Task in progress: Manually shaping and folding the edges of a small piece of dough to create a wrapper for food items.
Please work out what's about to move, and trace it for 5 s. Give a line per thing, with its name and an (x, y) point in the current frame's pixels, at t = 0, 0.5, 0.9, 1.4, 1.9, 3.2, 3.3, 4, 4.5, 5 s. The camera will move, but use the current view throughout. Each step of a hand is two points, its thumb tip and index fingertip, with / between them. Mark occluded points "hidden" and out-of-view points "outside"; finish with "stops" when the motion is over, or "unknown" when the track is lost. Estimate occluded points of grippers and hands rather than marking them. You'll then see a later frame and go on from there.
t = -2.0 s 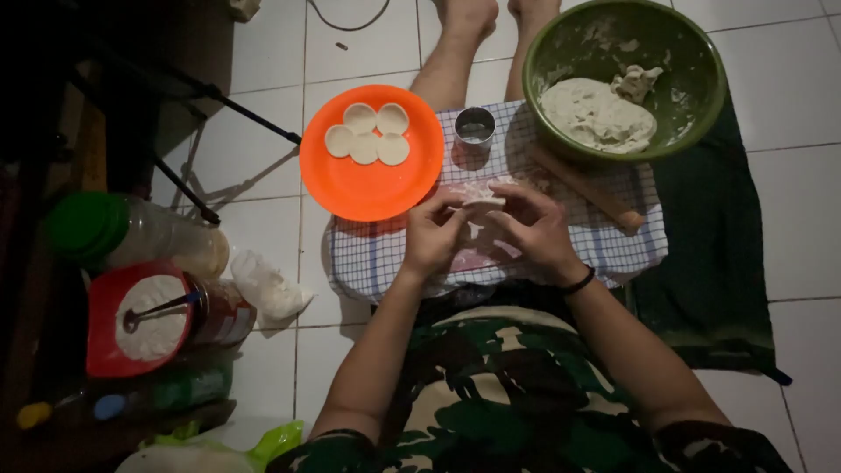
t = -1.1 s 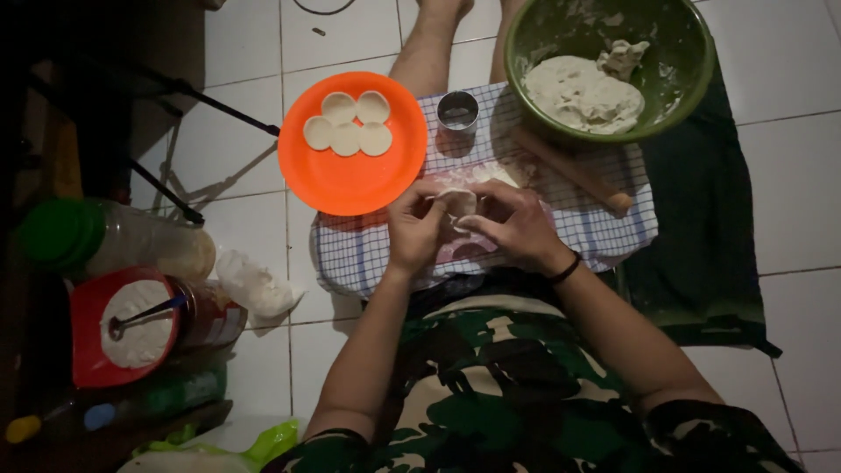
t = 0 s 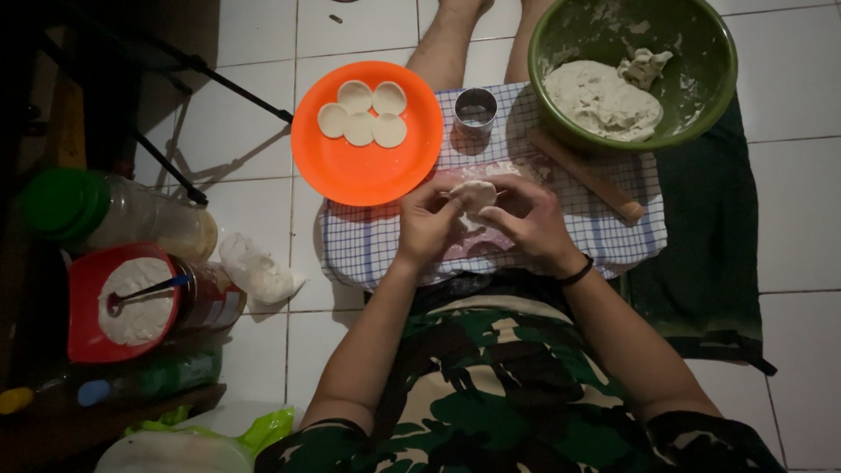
small white dough piece: (474, 196) (483, 198) (477, 193) (486, 194) (478, 200) (492, 200) (494, 200) (488, 185) (484, 182) (487, 190)
left hand: (470, 191)/(467, 184) (476, 199)/(473, 189) (464, 185)/(461, 182) (484, 200)/(476, 177) (461, 191)/(460, 186) (487, 207)/(483, 195) (484, 203)/(481, 194) (468, 185)/(468, 180) (470, 186)/(473, 177) (468, 192)/(474, 174)
right hand: (477, 213)/(480, 185) (495, 201)/(497, 197) (479, 211)/(486, 179) (494, 201)/(493, 189) (486, 210)/(491, 194) (500, 190)/(502, 186) (500, 187)/(503, 183) (491, 199)/(501, 173) (492, 200)/(499, 177) (500, 204)/(485, 202)

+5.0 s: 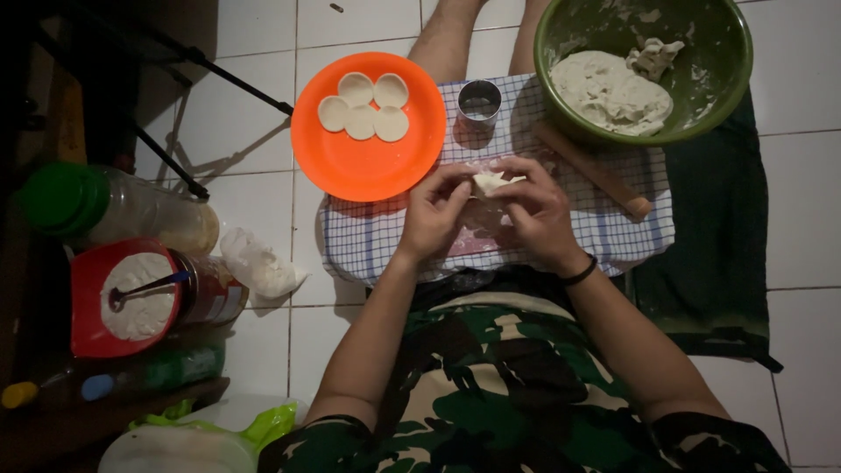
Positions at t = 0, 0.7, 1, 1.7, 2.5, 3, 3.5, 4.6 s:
left hand: (471, 185)/(477, 167) (479, 187)/(469, 159) (479, 191)/(472, 173) (492, 207)/(487, 179) (488, 200)/(481, 181) (480, 191)/(477, 178) (473, 184)/(472, 179) (477, 192)/(476, 183)
right hand: (503, 199)/(489, 196) (486, 194)/(486, 174) (491, 197)/(495, 179) (499, 192)/(508, 161) (498, 186)/(512, 166) (493, 190)/(510, 163) (487, 195)/(497, 165) (484, 196)/(491, 181)

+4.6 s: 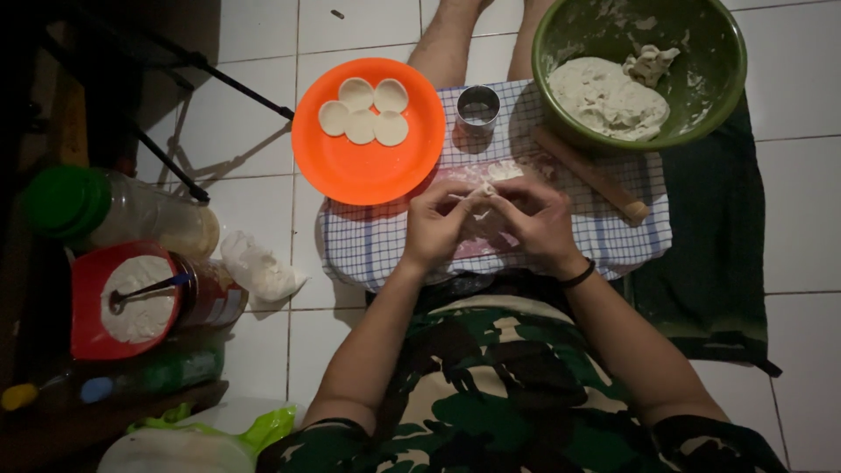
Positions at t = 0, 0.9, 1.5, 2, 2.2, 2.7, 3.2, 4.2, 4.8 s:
small white dough piece: (481, 196) (484, 191) (477, 199) (476, 192) (488, 187) (491, 190) (494, 185) (490, 180) (484, 193)
left hand: (477, 196)/(476, 188) (475, 191)/(472, 172) (481, 200)/(476, 186) (473, 188)/(468, 182) (466, 183)/(474, 185) (490, 204)/(485, 192) (483, 196)/(482, 180) (474, 195)/(477, 178) (481, 202)/(473, 194)
right hand: (484, 201)/(491, 185) (485, 198)/(493, 186) (484, 204)/(485, 199) (481, 204)/(484, 189) (505, 183)/(503, 171) (502, 192)/(501, 181) (492, 197)/(502, 173) (497, 195)/(510, 160) (492, 201)/(494, 175)

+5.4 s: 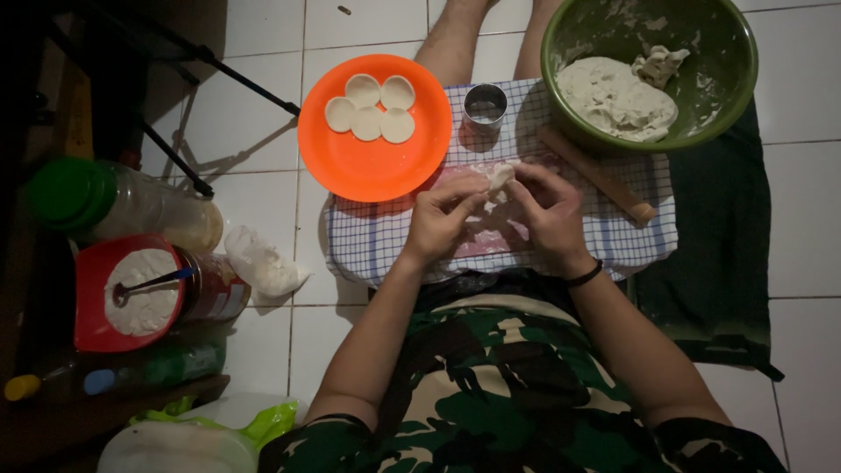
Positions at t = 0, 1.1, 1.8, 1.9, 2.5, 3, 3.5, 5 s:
left hand: (483, 194)/(484, 182) (486, 189)/(481, 174) (485, 182)/(481, 161) (486, 186)/(481, 164) (487, 186)/(478, 168) (476, 182)/(473, 165) (487, 184)/(484, 169) (491, 195)/(486, 185)
right hand: (510, 186)/(513, 168) (491, 193)/(497, 178) (497, 188)/(497, 171) (500, 183)/(501, 166) (489, 195)/(492, 175) (497, 191)/(500, 166) (489, 196)/(492, 175) (488, 202)/(501, 161)

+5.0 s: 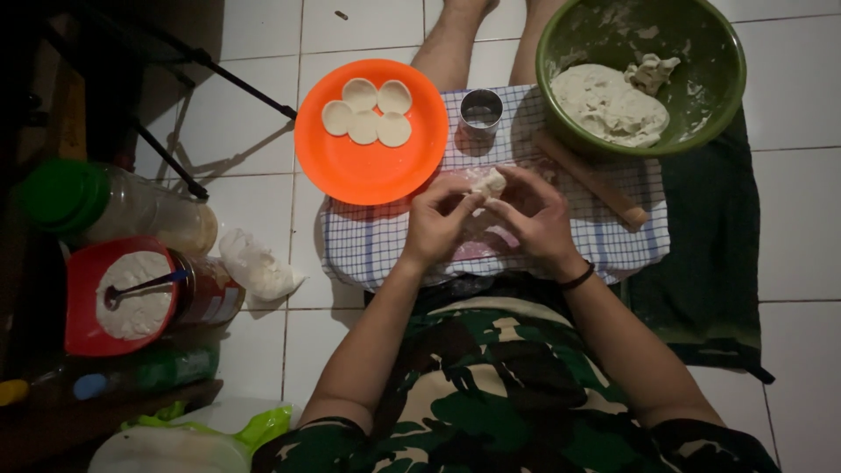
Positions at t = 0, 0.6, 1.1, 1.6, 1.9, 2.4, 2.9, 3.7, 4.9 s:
small white dough piece: (486, 184) (483, 184) (483, 198) (487, 181) (477, 186) (490, 179) (488, 196) (487, 193) (522, 167)
left hand: (486, 199)/(481, 189) (484, 190)/(478, 179) (485, 193)/(481, 184) (481, 188)/(473, 176) (487, 195)/(480, 184) (482, 193)/(481, 183) (480, 199)/(481, 190) (477, 190)/(479, 183) (477, 192)/(471, 168)
right hand: (483, 206)/(496, 166) (488, 200)/(496, 165) (473, 215)/(484, 175) (493, 196)/(497, 172) (492, 198)/(493, 182) (497, 195)/(499, 182) (496, 198)/(493, 196) (483, 213)/(494, 190) (529, 179)/(527, 167)

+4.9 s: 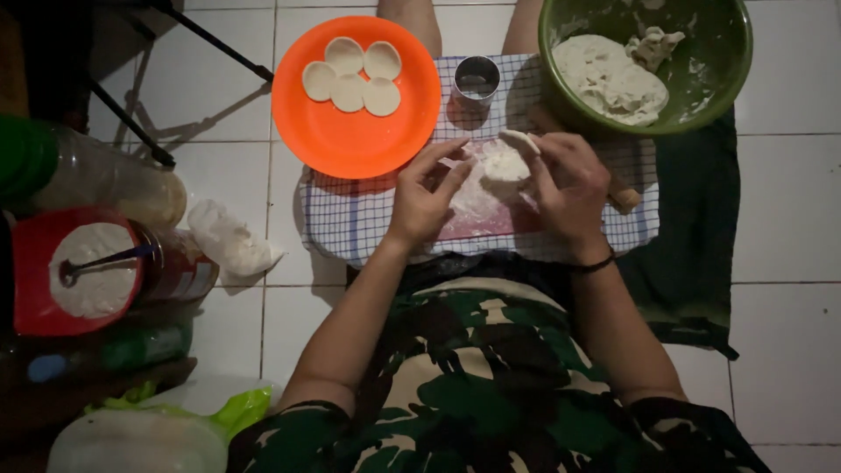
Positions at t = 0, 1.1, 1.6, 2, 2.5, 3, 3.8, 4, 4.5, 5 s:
small white dough piece: (519, 142) (497, 173) (466, 177) (492, 176) (465, 174) (488, 185) (475, 177) (473, 179) (469, 181) (456, 182)
left hand: (470, 166)/(465, 140) (470, 166)/(470, 150) (474, 177)/(465, 167) (481, 185)/(478, 173) (471, 167)/(468, 164) (503, 195)/(495, 169) (495, 199)/(492, 149) (490, 190)/(487, 179) (480, 187)/(480, 175) (477, 192)/(464, 177)
right hand: (525, 155)/(525, 142) (505, 172)/(508, 165) (471, 192)/(476, 166) (490, 177)/(490, 172) (511, 153)/(512, 143) (524, 153)/(528, 146) (537, 148)/(535, 141) (540, 146)/(535, 141) (537, 148)/(535, 141) (533, 149)/(531, 144)

